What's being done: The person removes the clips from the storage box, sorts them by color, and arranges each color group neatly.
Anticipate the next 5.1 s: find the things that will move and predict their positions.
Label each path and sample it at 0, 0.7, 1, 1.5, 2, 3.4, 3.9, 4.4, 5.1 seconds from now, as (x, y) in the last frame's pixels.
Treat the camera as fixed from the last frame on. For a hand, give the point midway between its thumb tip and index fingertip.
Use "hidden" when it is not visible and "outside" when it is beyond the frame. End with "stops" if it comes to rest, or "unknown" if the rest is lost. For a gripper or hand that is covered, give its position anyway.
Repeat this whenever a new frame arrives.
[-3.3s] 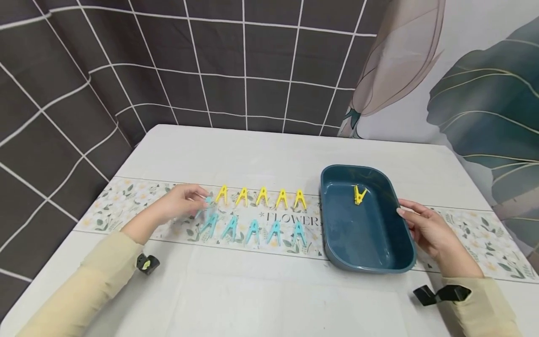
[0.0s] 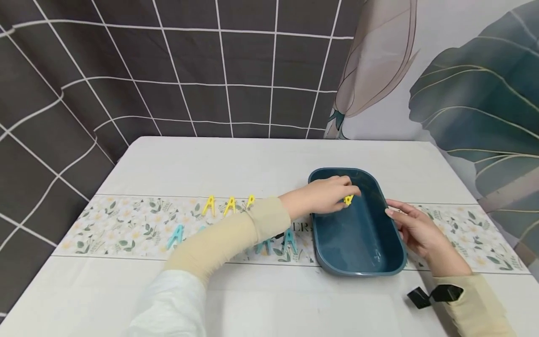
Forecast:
yellow clothespin: (349, 199) (349, 200) (349, 202) (349, 207) (358, 193) (314, 192) (272, 183) (239, 179) (192, 190)
left hand: (358, 201) (354, 200) (358, 204) (357, 204) (364, 195) (323, 186) (281, 179) (245, 175) (196, 185)

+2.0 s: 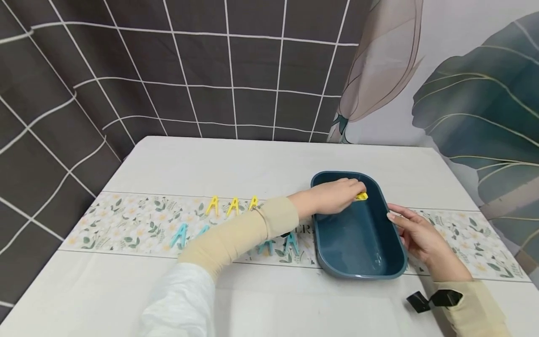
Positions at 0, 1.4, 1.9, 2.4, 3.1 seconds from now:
yellow clothespin: (360, 197) (317, 194) (276, 185) (244, 180) (197, 190)
left hand: (366, 199) (326, 189) (285, 181) (250, 176) (202, 185)

